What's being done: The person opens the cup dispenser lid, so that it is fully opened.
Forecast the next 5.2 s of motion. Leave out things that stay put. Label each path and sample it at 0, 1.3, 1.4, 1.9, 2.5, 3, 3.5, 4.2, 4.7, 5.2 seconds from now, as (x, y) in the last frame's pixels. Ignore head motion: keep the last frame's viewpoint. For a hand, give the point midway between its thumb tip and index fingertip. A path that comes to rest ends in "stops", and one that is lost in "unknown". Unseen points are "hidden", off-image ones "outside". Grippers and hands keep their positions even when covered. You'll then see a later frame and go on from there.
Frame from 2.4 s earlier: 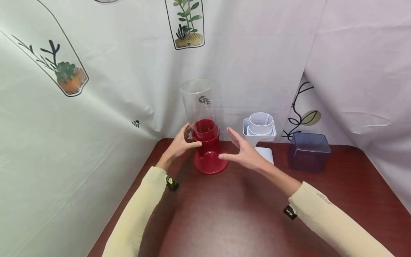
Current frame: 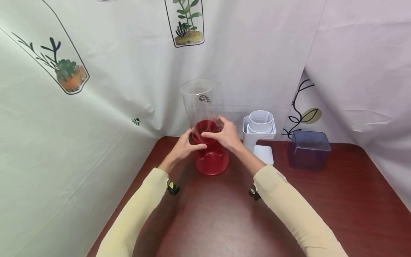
red cup dispenser base: (209, 148) (218, 162) (219, 163) (225, 171) (233, 176) (236, 181) (238, 182) stops
clear cylindrical dispenser lid: (202, 110) (211, 120) (212, 121) (220, 128) (228, 133) (234, 137) (236, 139) stops
left hand: (200, 136) (208, 153) (209, 154) (217, 161) (225, 166) (229, 168) (226, 171) (223, 172) (222, 161) (231, 165)
right hand: (204, 126) (216, 138) (217, 139) (225, 146) (234, 152) (239, 157) (242, 158) stops

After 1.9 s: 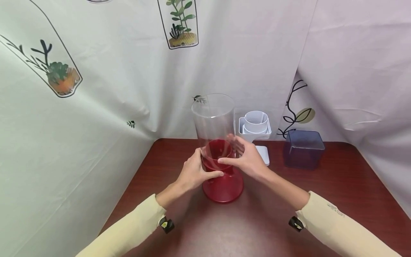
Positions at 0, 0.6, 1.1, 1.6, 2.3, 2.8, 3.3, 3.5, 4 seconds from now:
red cup dispenser base: (222, 172) (229, 177) (232, 181) (234, 183) stops
clear cylindrical dispenser lid: (215, 128) (224, 134) (229, 138) (232, 139) stops
left hand: (213, 162) (221, 167) (225, 169) (222, 172) (219, 173) (218, 161) (227, 166) stops
right hand: (221, 147) (229, 153) (235, 157) (238, 158) (242, 157) (242, 156) (239, 158) stops

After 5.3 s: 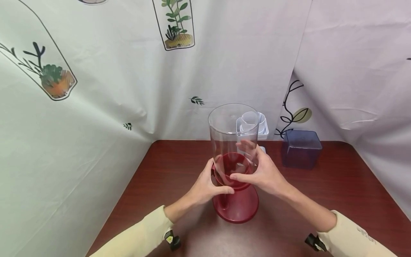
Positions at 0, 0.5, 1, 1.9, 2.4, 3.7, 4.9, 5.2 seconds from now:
red cup dispenser base: (234, 188) (235, 188) (237, 188) (241, 190) stops
clear cylindrical dispenser lid: (234, 144) (236, 144) (238, 144) (242, 146) stops
left hand: (226, 173) (224, 172) (228, 170) (233, 176) stops
right hand: (233, 158) (235, 159) (238, 159) (244, 159) stops

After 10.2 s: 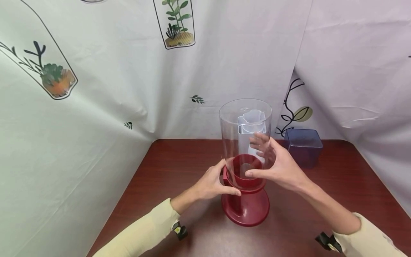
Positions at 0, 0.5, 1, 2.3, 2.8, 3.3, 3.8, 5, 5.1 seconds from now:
red cup dispenser base: (246, 191) (246, 191) (246, 191) (247, 190) (248, 189) (248, 188) (249, 186) (251, 180) (251, 180)
clear cylindrical dispenser lid: (245, 141) (248, 140) (258, 138) (286, 135) (297, 135) (308, 135) (320, 138) (321, 161) (321, 162)
left hand: (238, 177) (238, 177) (237, 176) (239, 175) (239, 175) (240, 174) (240, 172) (243, 166) (243, 165)
right hand: (249, 154) (250, 149) (258, 148) (281, 148) (291, 148) (302, 149) (313, 153) (320, 169) (320, 170)

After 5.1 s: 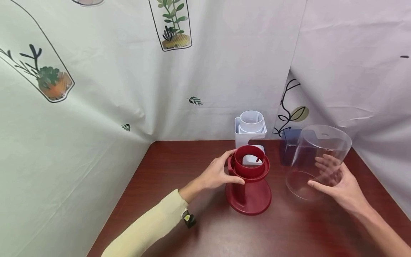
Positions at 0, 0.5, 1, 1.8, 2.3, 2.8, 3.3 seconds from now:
red cup dispenser base: (249, 180) (249, 178) (250, 175) (251, 171) stops
clear cylindrical dispenser lid: (317, 161) (313, 168) stops
left hand: (240, 166) (241, 163) (242, 160) (244, 156) (244, 155) (242, 156) (229, 157)
right hand: (317, 169) (314, 175) (313, 176) (311, 176) (312, 174) (314, 173) (325, 164)

